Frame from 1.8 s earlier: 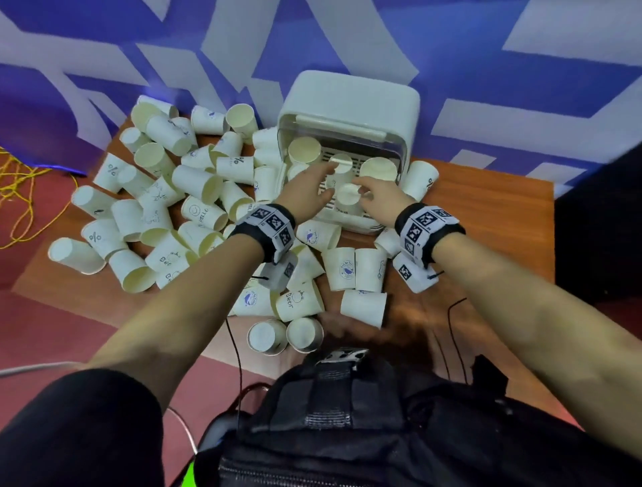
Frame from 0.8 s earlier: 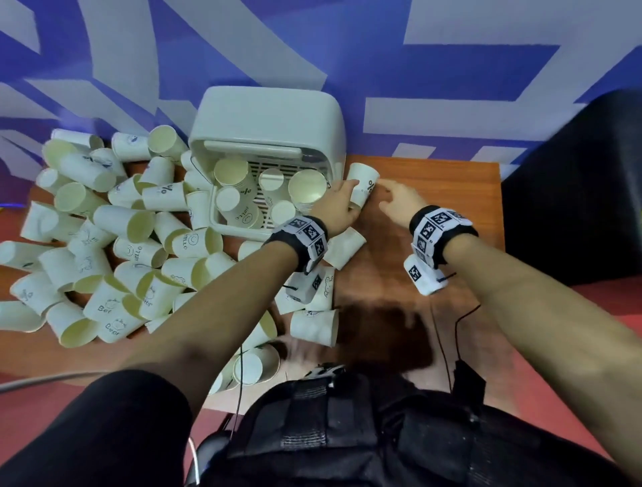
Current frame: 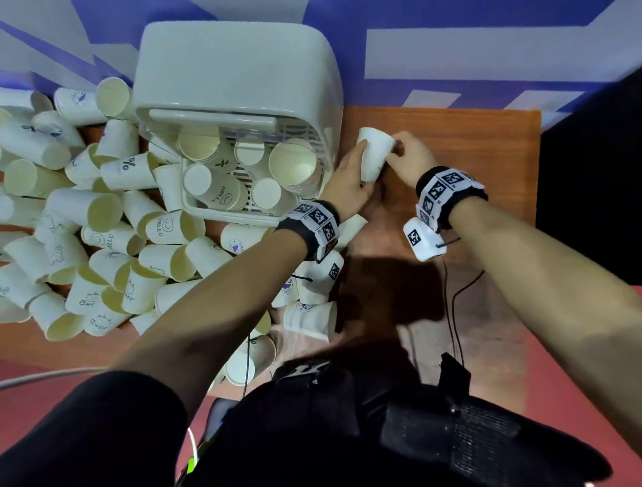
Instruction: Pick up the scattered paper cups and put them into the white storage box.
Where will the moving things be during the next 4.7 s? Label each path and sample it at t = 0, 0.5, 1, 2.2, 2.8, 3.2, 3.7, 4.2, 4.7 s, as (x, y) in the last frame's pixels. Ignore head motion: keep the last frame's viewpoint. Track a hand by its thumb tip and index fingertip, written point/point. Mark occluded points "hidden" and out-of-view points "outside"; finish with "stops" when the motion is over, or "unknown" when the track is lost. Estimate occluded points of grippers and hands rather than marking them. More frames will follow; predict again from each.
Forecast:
white paper cup with percent sign: (374, 153) (384, 173) (384, 179) (168, 192) (181, 163) (186, 153) (195, 143) (197, 143) (199, 147)
left hand: (366, 185)/(359, 144) (380, 192)/(369, 150) (378, 193)/(366, 147) (178, 229)/(134, 187) (178, 188)/(150, 141) (176, 179)/(154, 136) (180, 168)/(168, 134) (194, 174)/(196, 156) (188, 167)/(204, 167)
right hand: (391, 155)/(388, 145) (401, 171)/(400, 170) (401, 172)/(399, 170) (190, 219)/(184, 211) (201, 181)/(176, 146) (208, 171)/(193, 135) (207, 159)/(210, 133) (225, 163)/(219, 146) (201, 174)/(212, 149)

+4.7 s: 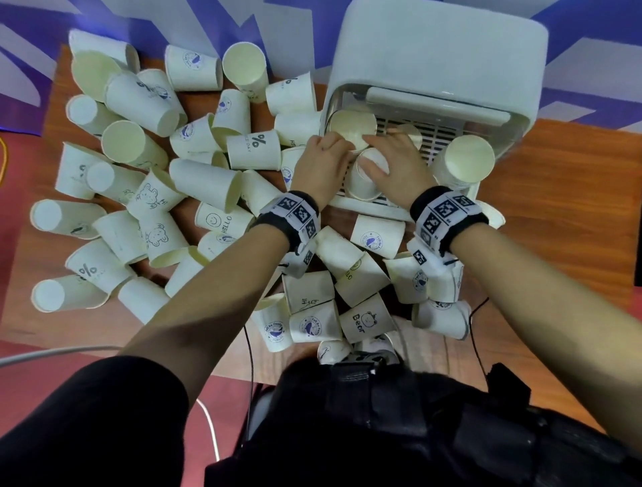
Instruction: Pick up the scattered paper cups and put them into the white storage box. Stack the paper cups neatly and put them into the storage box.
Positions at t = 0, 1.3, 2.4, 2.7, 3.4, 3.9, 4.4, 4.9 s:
white paper cup with blue logo: (441, 318) (441, 318) (442, 319) (443, 312) (481, 305) (478, 270) (444, 293) (483, 303)
left hand: (350, 152)/(348, 154) (354, 160)/(361, 149) (430, 318)/(434, 296) (428, 313)/(438, 285) (452, 314)/(456, 273) (450, 282)/(448, 242) (423, 291)/(428, 254) (444, 305)/(475, 264)
right hand: (362, 161)/(367, 136) (412, 201)/(420, 170) (437, 332)/(453, 295) (436, 327)/(459, 296) (492, 310)/(512, 287) (479, 275)/(521, 238) (448, 302)/(499, 273) (473, 308)/(491, 289)

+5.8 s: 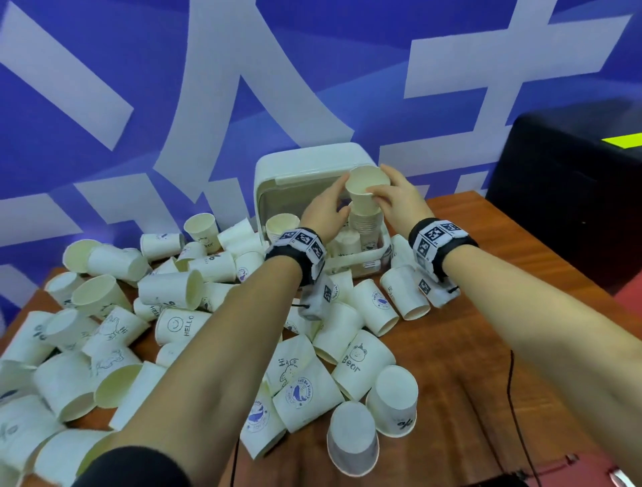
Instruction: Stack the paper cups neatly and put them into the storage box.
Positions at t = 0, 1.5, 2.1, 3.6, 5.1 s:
white paper cup with blue logo: (366, 190) (366, 209) stops
white paper cup with dinosaur doodle: (405, 292) (405, 292) (407, 292) (343, 207) (318, 208)
left hand: (349, 206)/(351, 171) (392, 282)/(393, 252) (386, 288)/(389, 279) (330, 222)/(329, 203) (310, 223)/(313, 205)
right hand: (376, 197)/(368, 191) (407, 292)/(417, 274) (405, 302)/(415, 289) (339, 202)/(341, 180) (327, 219)/(314, 209)

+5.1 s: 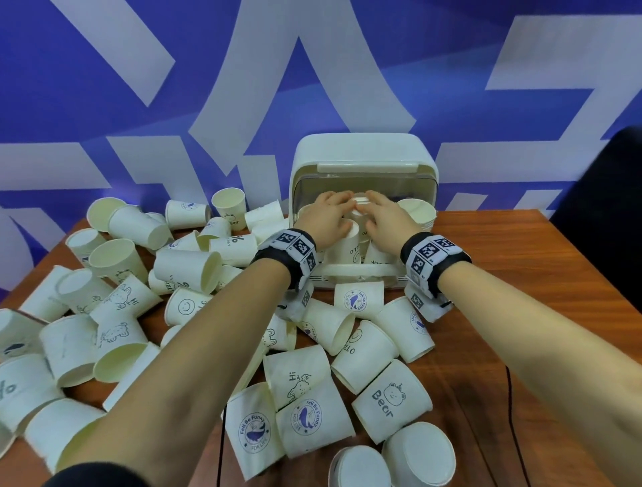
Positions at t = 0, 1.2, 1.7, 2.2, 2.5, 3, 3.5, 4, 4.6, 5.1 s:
white paper cup with dinosaur doodle: (359, 204) (362, 218) stops
white paper cup with blue logo: (404, 328) (404, 328) (409, 326) (420, 298) (430, 252) (421, 184) (424, 198) (413, 213) (419, 213) (419, 213)
left hand: (348, 220)/(355, 199) (378, 272)/(386, 255) (397, 322)/(408, 295) (398, 288)/(406, 265) (407, 250)/(413, 240) (402, 190)/(413, 191) (410, 200)/(415, 200) (398, 228)/(406, 219) (417, 232)/(434, 210) (449, 267)/(449, 248)
right hand: (368, 219)/(355, 204) (412, 276)/(400, 259) (408, 355)/(417, 329) (426, 330)/(438, 282) (442, 280)/(444, 220) (440, 198)/(434, 193) (450, 207)/(443, 198) (449, 244)/(429, 212) (454, 261)/(454, 214) (462, 274)/(476, 244)

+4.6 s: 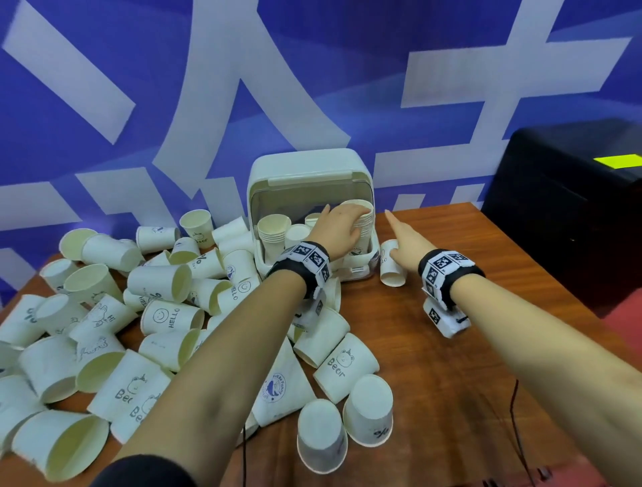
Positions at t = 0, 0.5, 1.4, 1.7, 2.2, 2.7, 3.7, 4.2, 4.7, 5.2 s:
white paper cup with HELLO smiley: (391, 263) (400, 261) (405, 256) (413, 242) (386, 220) (334, 219) (299, 225) (293, 237) (298, 242) (299, 244)
left hand: (356, 227)/(368, 208) (388, 254)/(388, 239) (407, 268)/(396, 226) (405, 250)/(389, 206) (367, 236)/(363, 200) (331, 234)/(313, 206) (286, 247)/(279, 227) (283, 247)/(284, 218) (283, 247)/(291, 230) (290, 245)/(296, 231)
right hand: (393, 249)/(388, 210) (402, 260)/(413, 234) (402, 260)/(420, 237) (413, 248)/(426, 224) (394, 230)/(399, 200) (339, 239)/(342, 200) (298, 223)/(302, 195) (297, 229)/(294, 220) (306, 240)/(303, 232) (316, 245)/(309, 235)

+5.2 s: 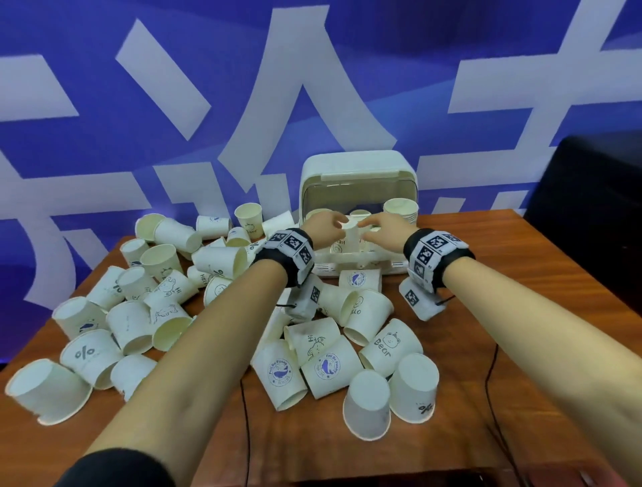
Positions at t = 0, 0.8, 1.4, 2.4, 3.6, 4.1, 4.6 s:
white paper cup with percent sign: (413, 388) (413, 388) (418, 382) (386, 261) (323, 195) (322, 202) (320, 220)
left hand: (341, 233)/(345, 222) (403, 373)/(399, 334) (418, 396)/(418, 341) (389, 271)/(374, 219) (325, 215)/(312, 180) (320, 216)/(309, 185) (316, 227)/(310, 215)
right hand: (364, 234)/(357, 226) (421, 351)/(415, 330) (412, 393)/(415, 349) (375, 263)/(379, 229) (337, 200)/(329, 192) (336, 211)/(327, 205) (329, 224)/(329, 216)

